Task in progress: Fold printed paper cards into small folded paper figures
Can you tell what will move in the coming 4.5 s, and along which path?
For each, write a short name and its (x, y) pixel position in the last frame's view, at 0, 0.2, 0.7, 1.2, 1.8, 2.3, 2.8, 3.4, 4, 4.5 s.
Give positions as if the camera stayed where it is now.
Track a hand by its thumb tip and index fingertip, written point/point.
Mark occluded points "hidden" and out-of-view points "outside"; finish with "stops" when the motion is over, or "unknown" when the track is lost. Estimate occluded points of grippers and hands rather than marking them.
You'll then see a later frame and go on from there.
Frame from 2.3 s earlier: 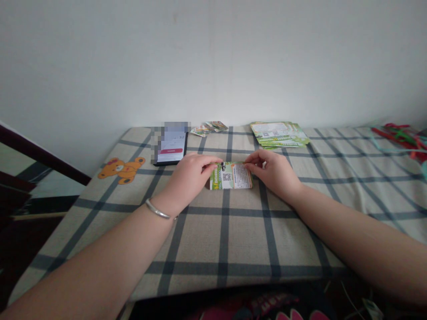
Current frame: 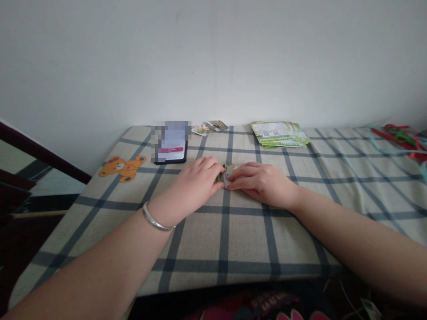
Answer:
left hand: (222, 184)/(223, 172) (221, 184)/(223, 173) (220, 185)/(222, 172) (221, 185)/(223, 172) (222, 186)/(226, 183) (225, 188)/(230, 192) (227, 189)/(232, 188) (228, 180)/(233, 182) (218, 184)/(229, 182) (208, 183)/(217, 184)
right hand: (238, 190)/(228, 192) (237, 191)/(227, 192) (236, 191)/(226, 189) (249, 190)/(240, 192) (261, 187)/(253, 193) (266, 185)/(257, 194) (262, 185)/(258, 188) (250, 180)/(237, 182) (248, 182)/(239, 183) (256, 179)/(245, 183)

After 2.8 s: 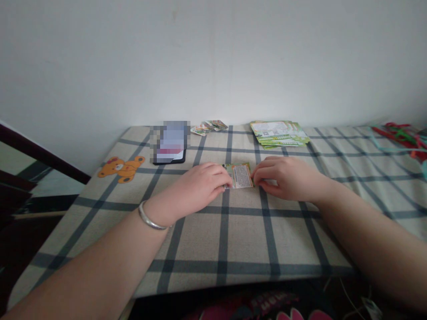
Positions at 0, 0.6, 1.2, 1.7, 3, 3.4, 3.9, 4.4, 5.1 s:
green and white printed paper card: (234, 176) (232, 167) (231, 168) (231, 168) (232, 168) (233, 166) (236, 172) (240, 182) (246, 186)
left hand: (226, 189)/(231, 188) (227, 180)/(232, 182) (216, 184)/(228, 181) (207, 183)/(216, 184) (214, 178)/(213, 179) (213, 174)/(213, 178) (213, 179)/(214, 182) (225, 187)/(227, 186) (228, 195)/(238, 193)
right hand: (261, 185)/(257, 188) (249, 180)/(236, 181) (247, 182)/(239, 183) (255, 179)/(244, 182) (254, 176)/(246, 172) (256, 179)/(247, 170) (257, 177)/(249, 180) (252, 192)/(248, 194) (262, 196)/(256, 203)

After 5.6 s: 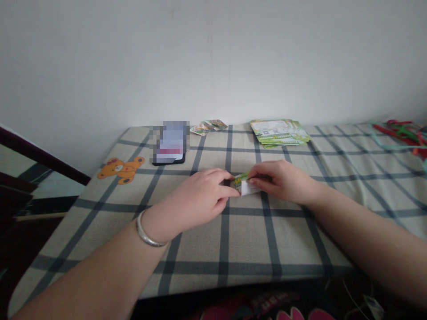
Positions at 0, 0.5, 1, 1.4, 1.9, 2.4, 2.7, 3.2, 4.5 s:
green and white printed paper card: (246, 184) (246, 183) (245, 185) (243, 184) (243, 185) (243, 183) (243, 184) (243, 182) (236, 178)
left hand: (226, 195)/(239, 197) (226, 194)/(238, 194) (227, 193)/(237, 190) (227, 191)/(236, 188) (225, 189)/(237, 181) (227, 189)/(237, 184) (227, 190)/(239, 185) (227, 188)/(238, 183) (223, 182)/(227, 180)
right hand: (254, 182)/(251, 184) (249, 178)/(247, 179) (248, 186)/(245, 183) (250, 191)/(241, 182) (249, 188)/(240, 182) (249, 186)/(242, 182) (248, 187)/(241, 182) (250, 186)/(244, 180) (243, 182)/(238, 176)

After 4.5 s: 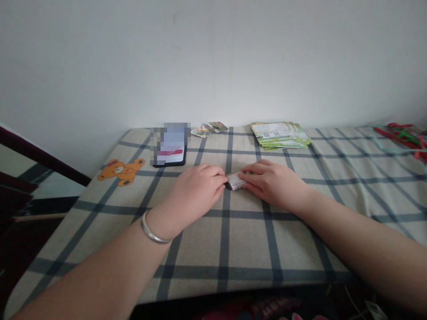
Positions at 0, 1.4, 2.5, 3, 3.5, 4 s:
left hand: (223, 185)/(228, 182) (220, 197)/(233, 186) (224, 200)/(231, 195) (224, 200)/(231, 198) (224, 199)/(234, 197) (220, 198)/(233, 196)
right hand: (244, 185)/(239, 178) (246, 188)/(240, 188) (243, 195)/(241, 195) (250, 193)/(245, 193) (256, 187)/(253, 189) (261, 184)/(258, 186)

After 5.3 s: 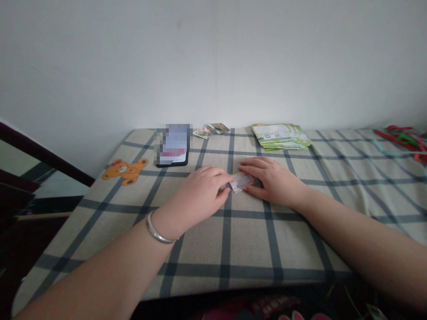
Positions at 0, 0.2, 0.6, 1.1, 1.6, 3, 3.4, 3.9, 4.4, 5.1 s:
green and white printed paper card: (242, 181) (241, 181) (241, 180) (239, 172) (237, 171) (240, 176) stops
left hand: (227, 188)/(235, 182) (228, 189)/(235, 175) (229, 186)/(240, 171) (228, 184)/(238, 175) (224, 180)/(231, 175) (228, 191)/(235, 183) (230, 195)/(238, 186) (231, 197)/(241, 190) stops
right hand: (245, 187)/(238, 170) (245, 188)/(240, 168) (249, 180)/(241, 168) (253, 173)/(248, 174) (257, 171)/(252, 171) (259, 181)/(248, 188) (255, 192)/(246, 191) (255, 182)/(246, 182) (253, 174)/(251, 174) (251, 176)/(246, 169)

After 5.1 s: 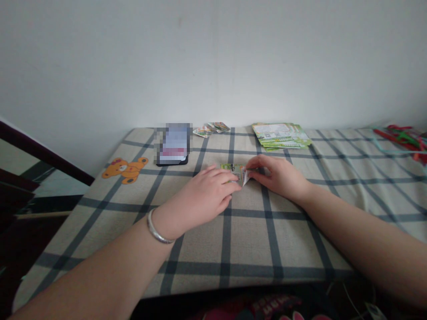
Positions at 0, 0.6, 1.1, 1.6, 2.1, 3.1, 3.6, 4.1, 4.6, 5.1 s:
left hand: (231, 196)/(242, 190) (231, 194)/(243, 188) (231, 196)/(241, 189) (230, 196)/(241, 189) (231, 196)/(242, 189) (235, 197)/(247, 186) (236, 197)/(247, 188) (234, 193)/(242, 184) stops
right hand: (251, 174)/(247, 168) (250, 177)/(245, 177) (252, 176)/(252, 177) (253, 177)/(253, 178) (252, 180)/(246, 178) (249, 180)/(243, 178) (250, 179)/(245, 179) (245, 176)/(240, 177) (248, 184)/(240, 182) (250, 184)/(242, 184)

